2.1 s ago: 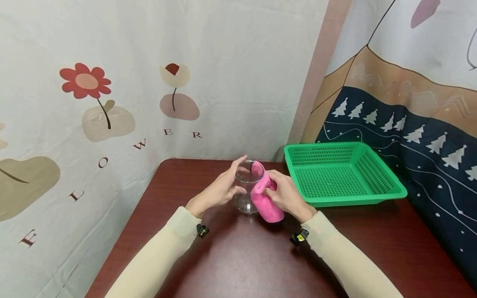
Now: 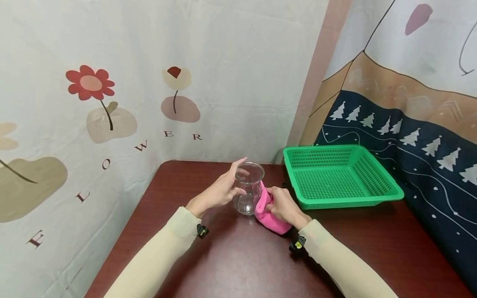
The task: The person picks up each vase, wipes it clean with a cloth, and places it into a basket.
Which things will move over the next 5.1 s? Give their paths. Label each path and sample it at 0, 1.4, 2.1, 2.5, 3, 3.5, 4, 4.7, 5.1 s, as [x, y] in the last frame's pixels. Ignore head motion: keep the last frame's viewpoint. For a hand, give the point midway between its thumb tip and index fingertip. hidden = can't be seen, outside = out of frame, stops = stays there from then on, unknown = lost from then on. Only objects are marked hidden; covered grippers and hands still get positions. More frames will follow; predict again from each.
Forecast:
pink cloth: [269, 211] [265, 198] [264, 193] [263, 193] [262, 192] [261, 193] [262, 200] [266, 209] [266, 210]
right hand: [257, 201] [255, 182] [257, 176] [255, 179] [253, 179] [253, 180] [250, 187] [257, 198] [258, 202]

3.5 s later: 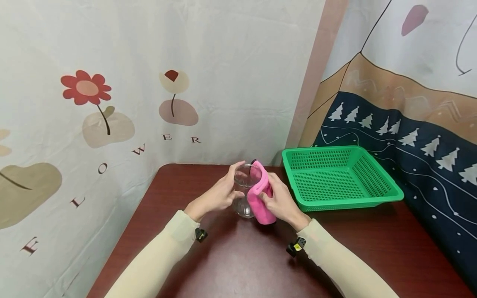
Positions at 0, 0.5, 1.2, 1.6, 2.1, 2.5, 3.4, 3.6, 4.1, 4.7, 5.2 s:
pink cloth: [260, 195] [261, 203] [265, 212] [265, 212] [266, 215] [267, 213] [265, 204] [264, 200] [265, 193] [264, 191] [260, 189]
right hand: [252, 183] [249, 189] [256, 200] [258, 204] [260, 207] [260, 205] [256, 194] [256, 190] [258, 182] [254, 179] [254, 178]

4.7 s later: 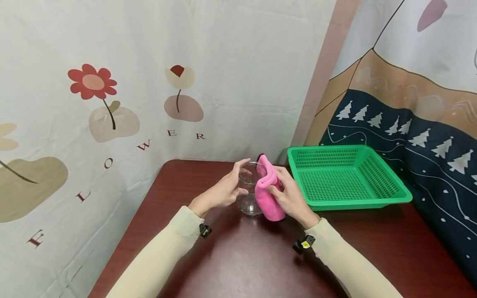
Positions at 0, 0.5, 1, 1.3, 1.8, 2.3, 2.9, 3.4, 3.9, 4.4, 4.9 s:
pink cloth: [268, 190] [265, 188] [265, 195] [266, 202] [269, 207] [269, 207] [270, 208] [269, 205] [267, 198] [267, 189] [267, 189]
right hand: [258, 177] [259, 176] [258, 187] [259, 191] [261, 198] [263, 202] [262, 197] [261, 190] [260, 183] [261, 177] [259, 174]

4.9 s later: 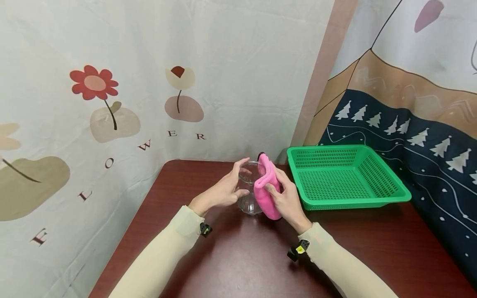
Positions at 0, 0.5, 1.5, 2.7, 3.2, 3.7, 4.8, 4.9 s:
pink cloth: [267, 188] [267, 190] [271, 207] [272, 210] [270, 206] [269, 202] [275, 189] [276, 187]
right hand: [259, 173] [261, 177] [261, 196] [261, 197] [261, 191] [260, 186] [269, 175] [270, 174]

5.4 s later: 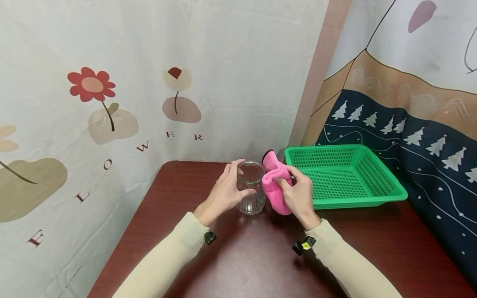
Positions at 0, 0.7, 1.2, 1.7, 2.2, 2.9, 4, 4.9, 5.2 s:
pink cloth: [276, 184] [274, 187] [270, 188] [266, 198] [267, 208] [269, 210] [266, 205] [264, 189] [262, 188]
right hand: [271, 171] [266, 173] [260, 176] [256, 187] [257, 196] [259, 201] [257, 189] [256, 176] [253, 175]

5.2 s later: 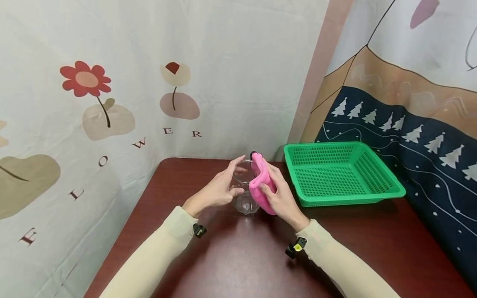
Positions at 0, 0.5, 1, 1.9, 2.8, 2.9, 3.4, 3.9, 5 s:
pink cloth: [262, 185] [261, 190] [263, 200] [266, 206] [264, 206] [263, 205] [260, 198] [261, 192] [261, 191]
right hand: [253, 172] [252, 181] [252, 190] [254, 200] [253, 193] [253, 191] [251, 184] [252, 178] [251, 179]

